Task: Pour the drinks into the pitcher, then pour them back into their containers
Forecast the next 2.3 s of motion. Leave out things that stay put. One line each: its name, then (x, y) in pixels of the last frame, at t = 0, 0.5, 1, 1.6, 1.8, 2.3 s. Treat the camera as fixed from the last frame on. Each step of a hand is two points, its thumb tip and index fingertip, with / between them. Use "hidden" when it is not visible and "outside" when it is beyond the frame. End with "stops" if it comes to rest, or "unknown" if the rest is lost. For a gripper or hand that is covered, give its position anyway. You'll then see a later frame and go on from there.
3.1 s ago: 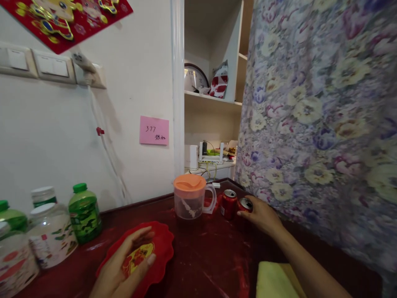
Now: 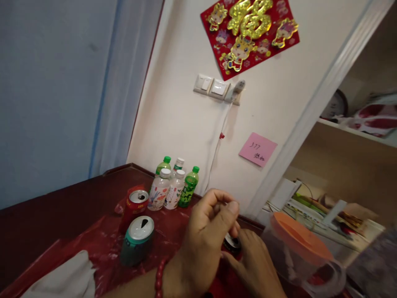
red can with black top band: (230, 248) (227, 247) (227, 247) (229, 245) (231, 244) (228, 238)
clear pitcher with orange lid: (297, 251) (297, 251) (297, 251) (293, 242) (295, 243) (301, 258)
left hand: (236, 201)/(236, 207) (238, 206)/(235, 205) (231, 245)/(222, 208) (233, 255)/(227, 222) (235, 258)/(232, 230) (231, 250)/(226, 225)
right hand: (222, 249)/(227, 230) (235, 247)/(243, 220) (356, 256)/(329, 252) (347, 265)/(325, 275) (350, 262)/(330, 274) (356, 254)/(344, 270)

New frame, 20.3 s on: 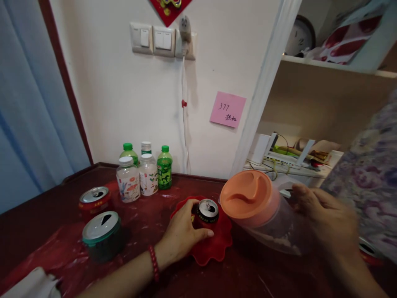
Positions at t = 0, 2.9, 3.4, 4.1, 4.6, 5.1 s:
clear pitcher with orange lid: (264, 214) hidden hidden (259, 219) (259, 218) (260, 202)
left hand: (212, 233)/(204, 206) (214, 243)/(203, 209) (214, 243)/(203, 209) (213, 240)/(203, 209) (212, 237)/(203, 207) (210, 231)/(204, 205)

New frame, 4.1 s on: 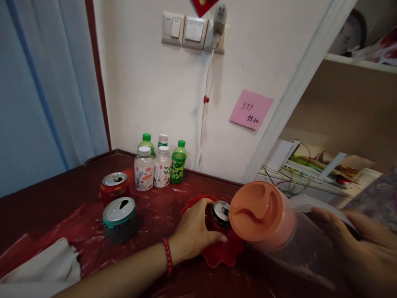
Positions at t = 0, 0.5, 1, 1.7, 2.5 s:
red can with black top band: (219, 219) (220, 218) (220, 217) (221, 217) (229, 215)
clear pitcher with orange lid: (279, 229) (279, 229) (281, 212) (269, 196) (297, 196)
left hand: (226, 241)/(217, 208) (225, 238)/(217, 207) (223, 232)/(218, 205) (226, 232)/(219, 204) (232, 227)/(223, 199)
right hand: (315, 211)/(318, 216) (312, 204)/(312, 213) (348, 200)/(334, 223) (328, 210)/(304, 220) (242, 217)/(247, 203)

